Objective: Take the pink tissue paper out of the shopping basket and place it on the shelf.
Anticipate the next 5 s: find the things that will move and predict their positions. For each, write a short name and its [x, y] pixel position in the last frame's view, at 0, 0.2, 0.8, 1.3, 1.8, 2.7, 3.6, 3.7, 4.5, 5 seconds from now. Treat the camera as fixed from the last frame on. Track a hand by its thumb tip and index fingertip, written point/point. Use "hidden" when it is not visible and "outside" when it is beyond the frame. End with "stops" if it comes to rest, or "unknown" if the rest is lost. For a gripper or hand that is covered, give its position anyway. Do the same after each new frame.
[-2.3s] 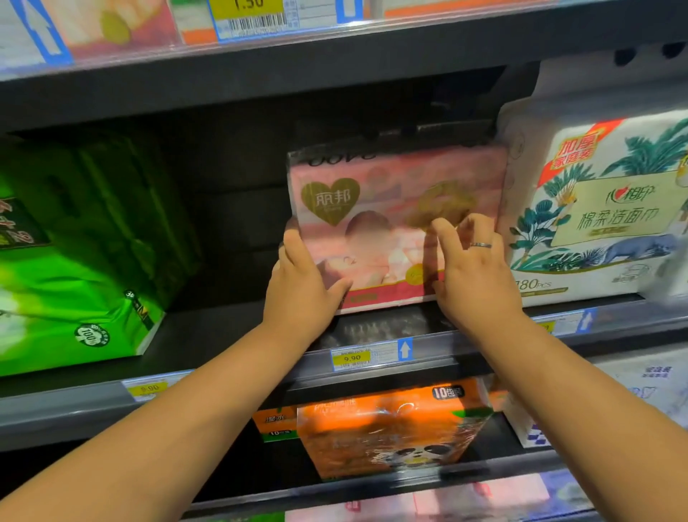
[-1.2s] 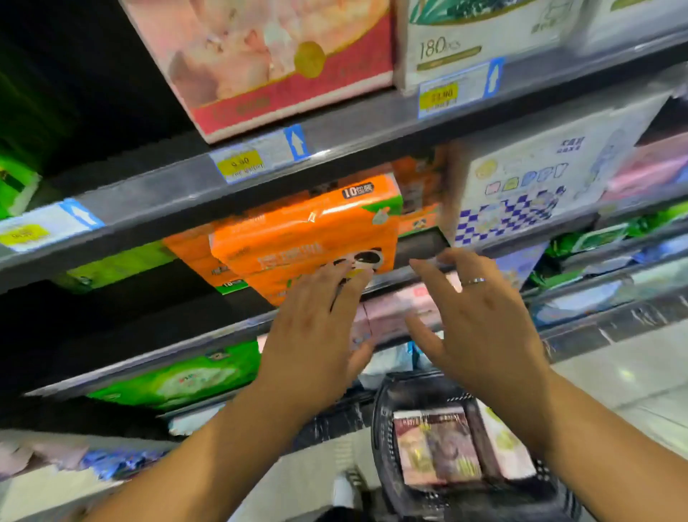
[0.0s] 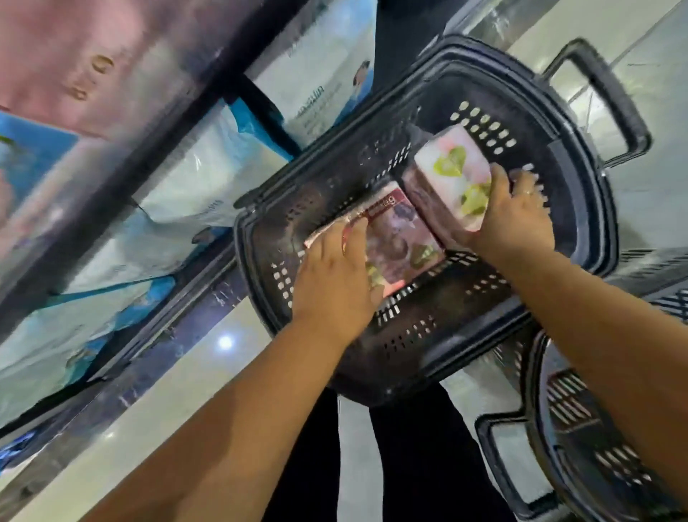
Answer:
pink tissue pack with baby picture: [451, 185] [450, 183] [483, 208] [337, 333] hidden hidden hidden hidden hidden hidden
left hand: [385, 275]/[357, 211] [391, 271]/[365, 215] [397, 245]/[357, 219] [271, 289]/[242, 262] unknown
right hand: [446, 223]/[498, 163] [441, 213]/[494, 163] [503, 237]/[545, 187] [496, 324]/[491, 224] unknown

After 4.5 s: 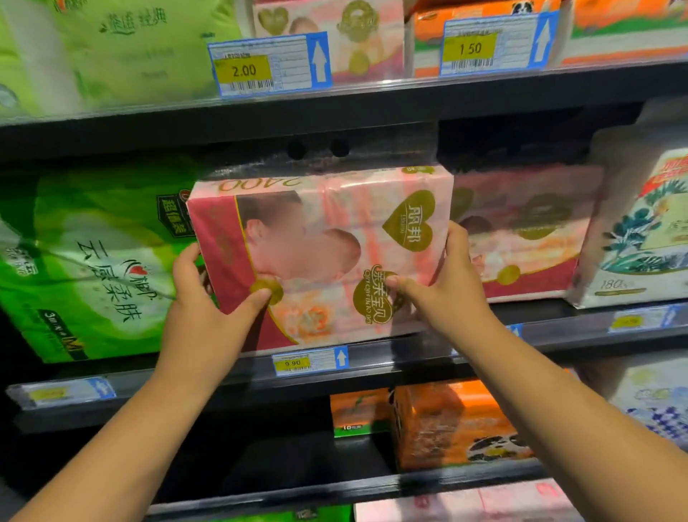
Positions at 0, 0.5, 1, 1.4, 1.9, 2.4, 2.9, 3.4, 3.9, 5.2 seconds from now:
pink tissue pack with baby picture: [320, 258] [305, 260] [337, 252] [339, 262] [326, 258] [330, 250] [331, 246] [330, 241] [328, 237] [331, 231]
left hand: [267, 291]/[212, 242] [256, 279]/[193, 223] [277, 271]/[224, 224] [278, 279]/[225, 238] [301, 296]/[221, 242] [300, 323]/[260, 246] [287, 297]/[293, 258] [294, 275]/[302, 262] [313, 273]/[285, 236] [287, 262]/[272, 230]
right hand: [386, 278]/[424, 222] [381, 276]/[399, 235] [396, 266]/[417, 227] [403, 276]/[437, 241] [389, 271]/[426, 241] [367, 295]/[370, 288] [370, 288]/[369, 279] [373, 279]/[368, 268] [368, 280]/[373, 279] [348, 287]/[357, 274]

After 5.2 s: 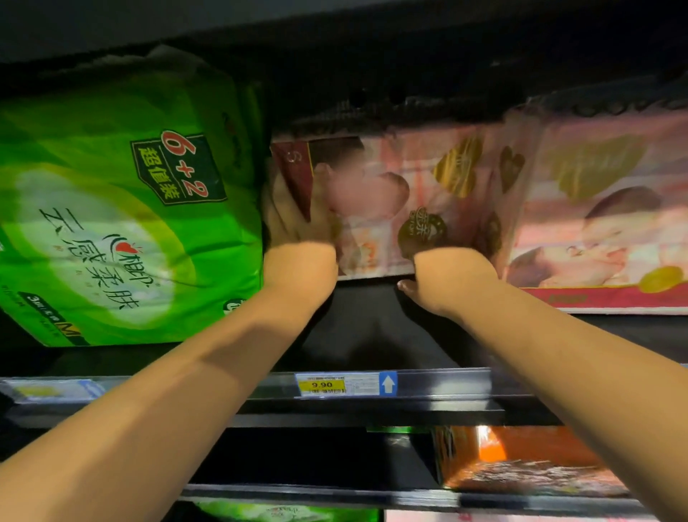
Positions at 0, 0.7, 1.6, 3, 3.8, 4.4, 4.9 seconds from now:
pink tissue pack with baby picture: [382, 202] [372, 178] [380, 189] stops
left hand: [319, 240]/[302, 197] [347, 215]/[362, 178] [429, 462]/[448, 370] outside outside outside outside
right hand: [397, 277]/[409, 258] [401, 265]/[389, 225] [509, 462]/[527, 397] outside outside outside outside

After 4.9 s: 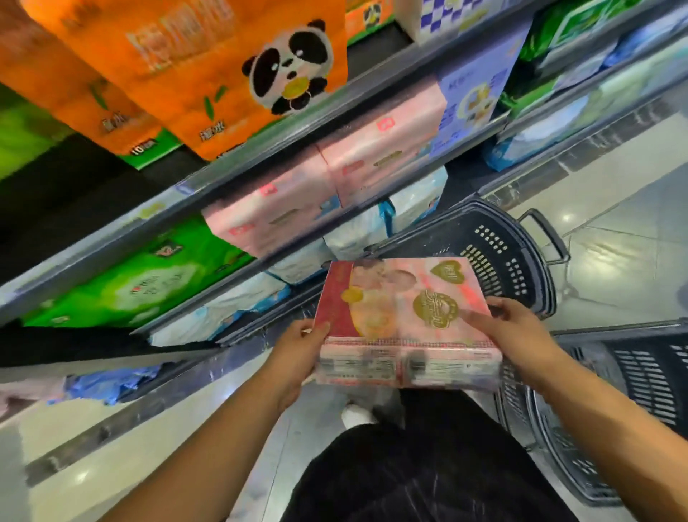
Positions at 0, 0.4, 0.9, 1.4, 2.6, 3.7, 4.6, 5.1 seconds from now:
pink tissue pack with baby picture: [406, 321] [314, 366] [139, 342] hidden hidden outside outside outside
left hand: [326, 321]/[323, 325] [239, 409]/[219, 376] [33, 392]/outside unknown
right hand: [456, 316]/[465, 316] [387, 378]/[405, 308] [285, 297]/[334, 162] unknown

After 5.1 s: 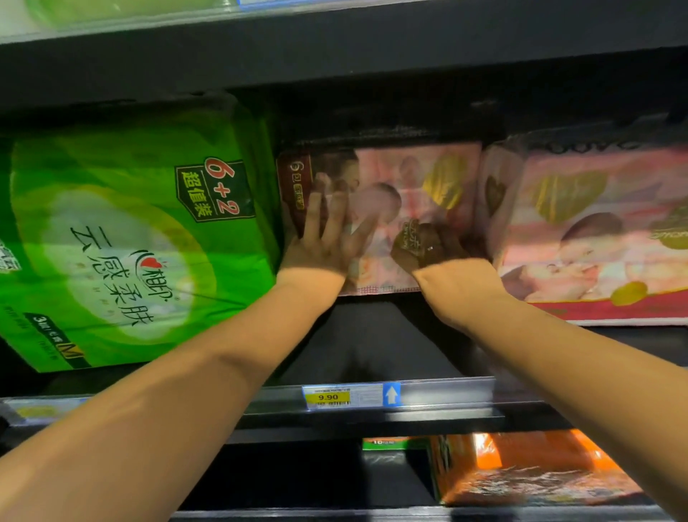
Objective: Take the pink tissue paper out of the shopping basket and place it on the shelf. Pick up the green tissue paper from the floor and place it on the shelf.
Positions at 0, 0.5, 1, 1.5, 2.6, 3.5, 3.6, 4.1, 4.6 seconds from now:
left hand: [365, 260]/[371, 194] [357, 276]/[353, 235] [356, 421]/[344, 345] outside unknown
right hand: [455, 305]/[428, 280] [428, 299]/[421, 269] [472, 427]/[476, 358] outside unknown

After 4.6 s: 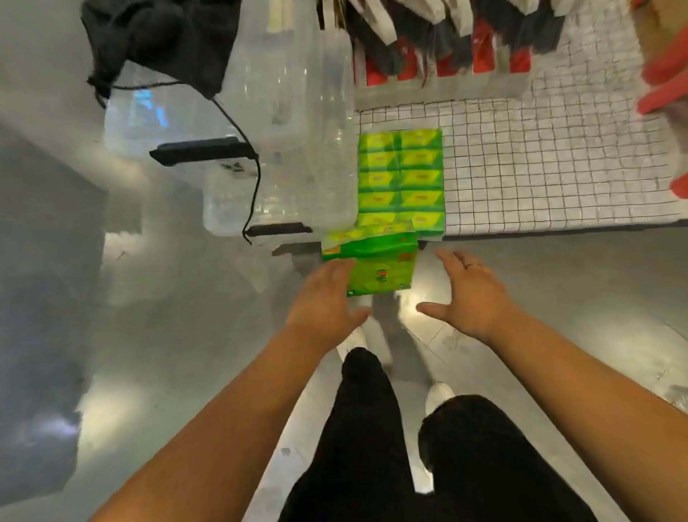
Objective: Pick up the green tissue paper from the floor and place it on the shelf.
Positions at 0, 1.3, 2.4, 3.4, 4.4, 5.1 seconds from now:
green tissue pack: [372, 262] [382, 264] outside outside hidden hidden
left hand: [370, 303]/[349, 252] [383, 261]/[370, 228] outside unknown
right hand: [416, 301]/[436, 244] [421, 271]/[439, 245] outside unknown

